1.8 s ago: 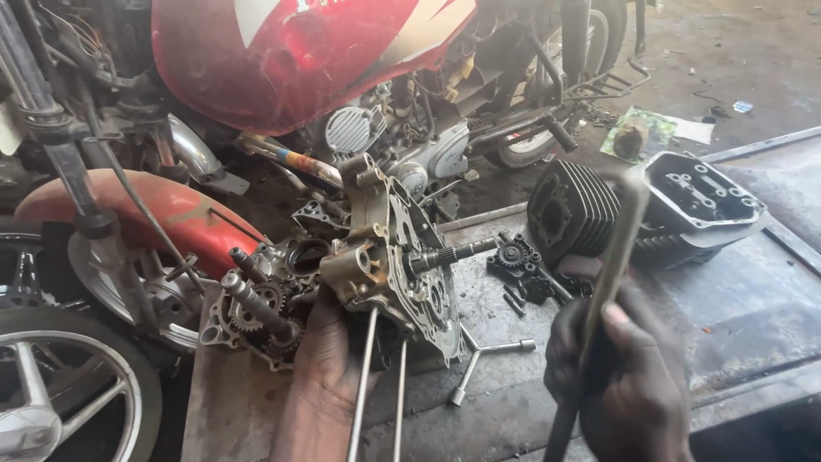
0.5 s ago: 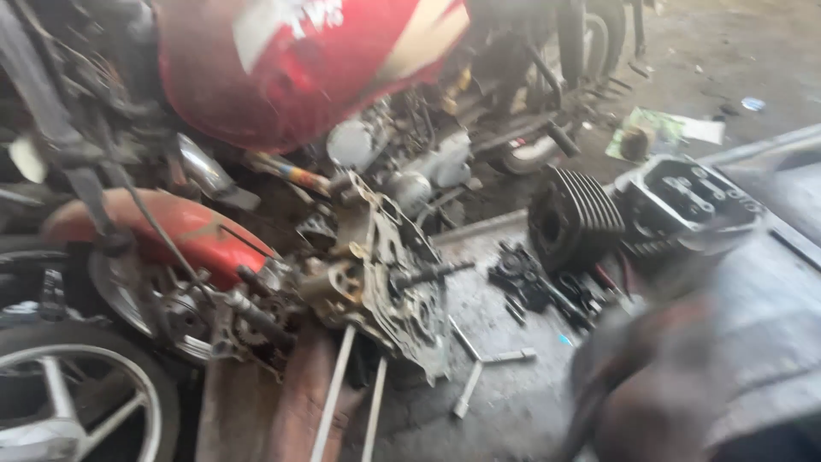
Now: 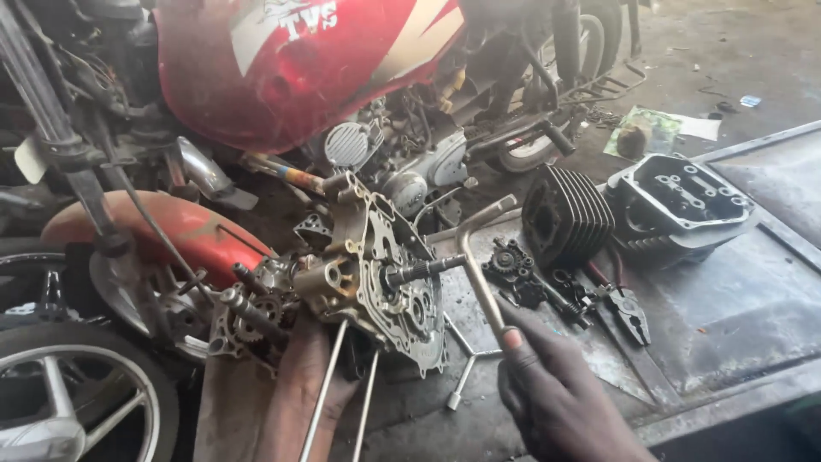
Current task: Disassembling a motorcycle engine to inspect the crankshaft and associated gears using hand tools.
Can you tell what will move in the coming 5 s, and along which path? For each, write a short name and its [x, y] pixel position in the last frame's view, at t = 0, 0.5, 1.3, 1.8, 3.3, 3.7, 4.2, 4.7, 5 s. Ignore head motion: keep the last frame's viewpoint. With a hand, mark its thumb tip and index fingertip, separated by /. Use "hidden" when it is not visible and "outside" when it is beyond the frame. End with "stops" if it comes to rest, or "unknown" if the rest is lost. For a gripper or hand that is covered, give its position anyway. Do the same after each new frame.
aluminium crankcase half with crankshaft and studs: [375, 280] [377, 261] [351, 284] [373, 279] [412, 281] [399, 280] [391, 278] stops
L-shaped steel socket wrench: [493, 314] [450, 311] [493, 292] [563, 271] [518, 277] [568, 283] [665, 266] [508, 314] [636, 335]
left hand: [320, 367]/[340, 353] [331, 392]/[352, 379] [315, 409]/[337, 395] [293, 386]/[326, 370] [430, 294]/[384, 243] [400, 289]/[390, 260] [387, 288]/[381, 244] [387, 286]/[377, 246] [385, 288]/[381, 260]
right hand: [508, 328]/[481, 297] [460, 341]/[435, 327] [524, 306]/[497, 278] [552, 276]/[527, 236] [504, 265]/[493, 237] [563, 284]/[548, 243] [629, 283]/[600, 258] [531, 316]/[511, 277] [647, 279]/[621, 304]

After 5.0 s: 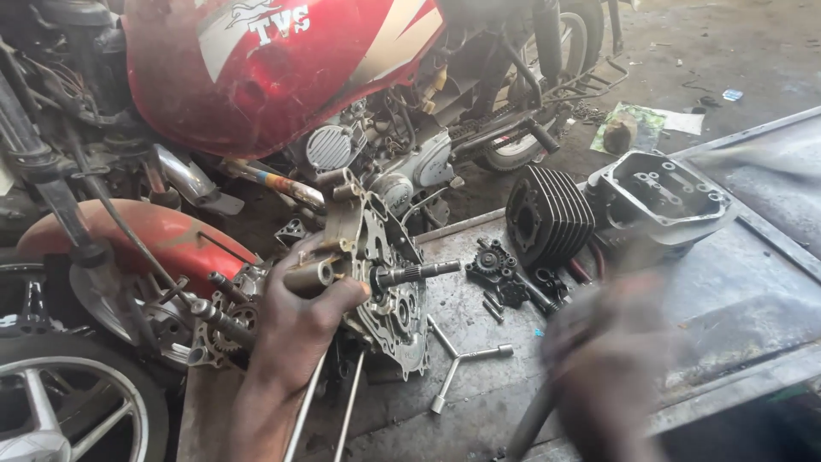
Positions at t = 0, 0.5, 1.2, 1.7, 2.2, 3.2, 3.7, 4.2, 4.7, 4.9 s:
aluminium crankcase half with crankshaft and studs: [367, 276] [372, 275] [368, 271] [368, 271] [364, 277] [343, 283] [341, 274] [352, 279] [340, 289] [345, 284]
L-shaped steel socket wrench: [603, 327] [503, 294] [483, 312] [516, 307] [648, 252] [499, 308] [613, 265] [469, 314] [472, 316] [501, 294]
left hand: [358, 288]/[355, 260] [368, 287]/[341, 236] [361, 284]/[332, 231] [363, 282]/[360, 294] [358, 285]/[357, 300] [336, 285]/[309, 307] [336, 286]/[330, 262] [343, 286]/[340, 276] [337, 288]/[315, 303] [339, 287]/[338, 272]
right hand: [614, 272]/[589, 297] [513, 294]/[485, 281] [508, 303]/[479, 304] [510, 310]/[478, 293] [610, 251]/[572, 245] [493, 307]/[466, 291] [626, 265]/[592, 233] [475, 322]/[451, 296] [478, 311]/[453, 325] [507, 289]/[491, 321]

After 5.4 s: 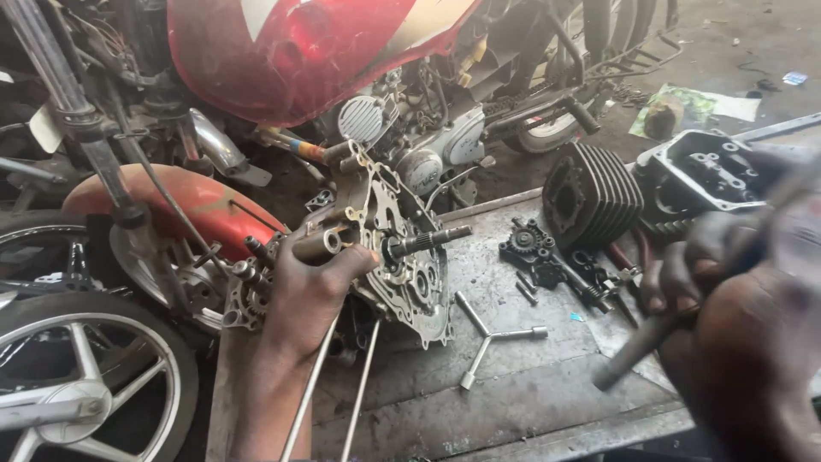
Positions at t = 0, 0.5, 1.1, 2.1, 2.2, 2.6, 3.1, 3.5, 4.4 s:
L-shaped steel socket wrench: [744, 254] [519, 279] [443, 337] [655, 259] [738, 238] [476, 302] [527, 271] [518, 280] [527, 229]
left hand: [374, 251]/[360, 269] [383, 251]/[380, 222] [390, 247]/[386, 232] [380, 248]/[365, 269] [374, 251]/[368, 219] [386, 249]/[378, 221] [380, 250]/[365, 271] [385, 243]/[371, 272] [374, 246]/[385, 216]
right hand: [682, 240]/[696, 261] [542, 277]/[498, 280] [467, 328]/[450, 390] [635, 204]/[631, 270] [715, 187]/[682, 222] [476, 296]/[460, 345] [533, 268]/[498, 315] [526, 275]/[487, 316] [499, 224]/[483, 237]

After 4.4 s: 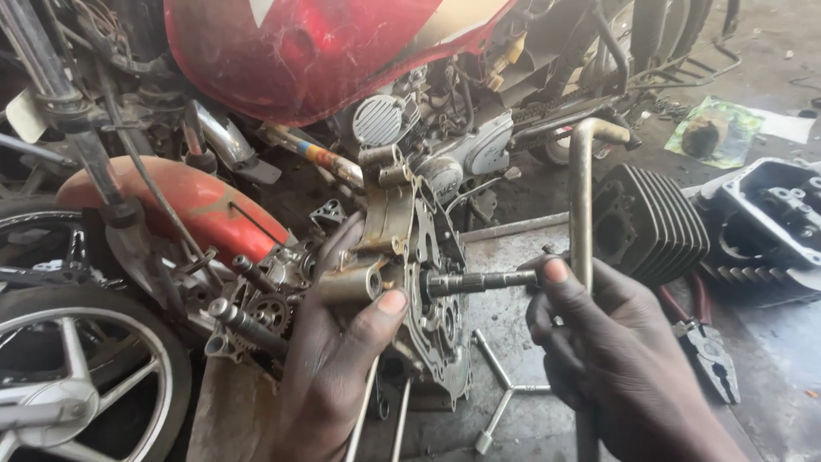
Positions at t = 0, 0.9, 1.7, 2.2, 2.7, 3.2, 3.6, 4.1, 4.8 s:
aluminium crankcase half with crankshaft and studs: [400, 280] [399, 279] [445, 281] stops
L-shaped steel socket wrench: [582, 276] [557, 286] [621, 287] [614, 290] [611, 290] [611, 305] [605, 319] [611, 320] [609, 326]
left hand: [392, 300]/[407, 256] [370, 318]/[308, 212] [422, 329]/[408, 244] [428, 334]/[415, 245] [396, 333]/[392, 258] [421, 328]/[406, 242] [384, 337]/[390, 288] [403, 319]/[413, 236] [371, 303]/[382, 247]
right hand: [546, 268]/[522, 279] [512, 268]/[493, 259] [573, 269]/[571, 283] [575, 272]/[567, 298] [575, 279]/[561, 288] [579, 276]/[577, 301] [583, 281]/[574, 301] [587, 266]/[591, 292] [580, 287]/[585, 291]

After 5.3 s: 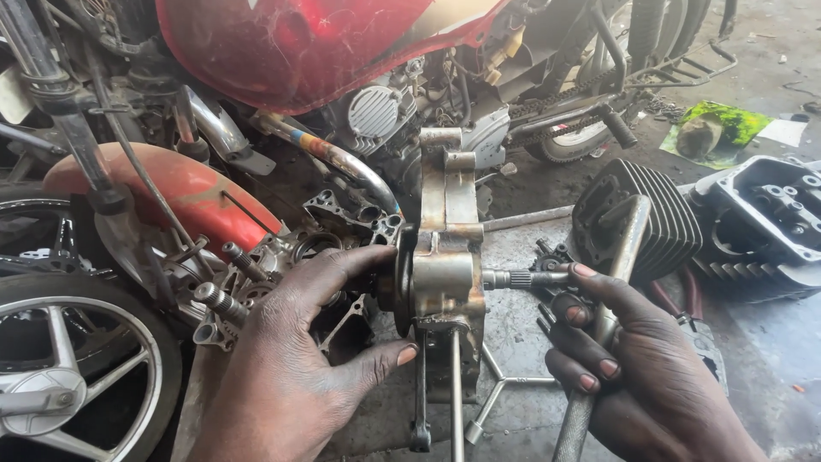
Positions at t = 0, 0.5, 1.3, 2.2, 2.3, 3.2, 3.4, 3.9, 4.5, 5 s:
left hand: [412, 350]/[398, 253] [412, 367]/[393, 231] [409, 354]/[404, 269] [423, 346]/[408, 246] [423, 345]/[408, 247] [412, 344]/[404, 247] [405, 322]/[413, 285] [421, 324]/[413, 342] [381, 348]/[373, 356] [341, 443]/[351, 449]
right hand: [576, 268]/[577, 283] [576, 279]/[559, 272] [577, 280]/[554, 272] [581, 284]/[560, 276] [582, 280]/[567, 276] [579, 274]/[580, 287] [578, 273]/[575, 286] [576, 270]/[586, 285] [575, 267]/[583, 285] [577, 276]/[580, 286]

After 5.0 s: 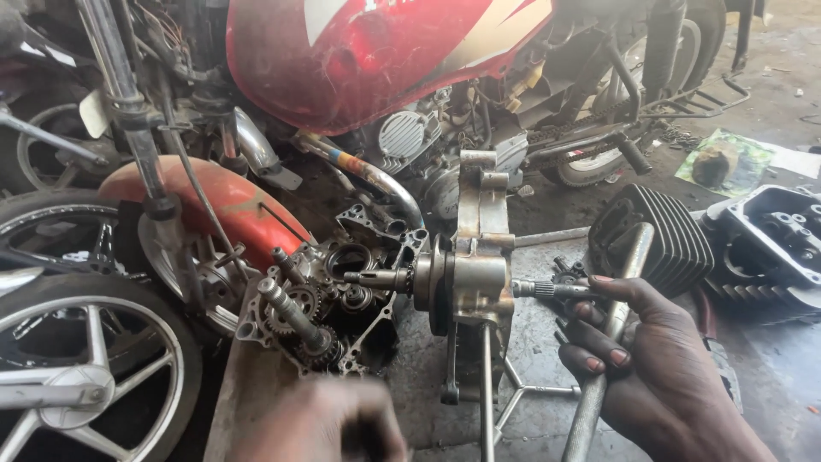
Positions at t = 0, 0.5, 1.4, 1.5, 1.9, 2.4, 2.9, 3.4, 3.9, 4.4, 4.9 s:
aluminium crankcase half with crankshaft and studs: [481, 280] [484, 273] [486, 285] [483, 287] [484, 286] [476, 289] [473, 283] [467, 283] [480, 276] [478, 240] [510, 239]
L-shaped steel socket wrench: [613, 327] [614, 314] [611, 315] [612, 317] [610, 319] [618, 321] [623, 289] [619, 295] [616, 298] [532, 351] [531, 386]
left hand: [379, 426]/[388, 430] [389, 301]/[387, 287] [390, 316]/[393, 295] [378, 316]/[386, 289] [347, 288]/[395, 282] [357, 311]/[391, 284] [452, 382]/[415, 285] [444, 323]/[440, 268] [536, 296]/[545, 269] [534, 271]/[519, 163] [554, 241]/[564, 163]
right hand: [593, 283]/[596, 293] [583, 278]/[604, 286] [590, 268]/[575, 302] [591, 271]/[576, 301] [601, 269]/[582, 304] [592, 276]/[590, 299] [589, 272]/[576, 273] [586, 276]/[578, 279] [590, 277]/[573, 261] [532, 366]/[528, 374] [534, 417]/[558, 421]

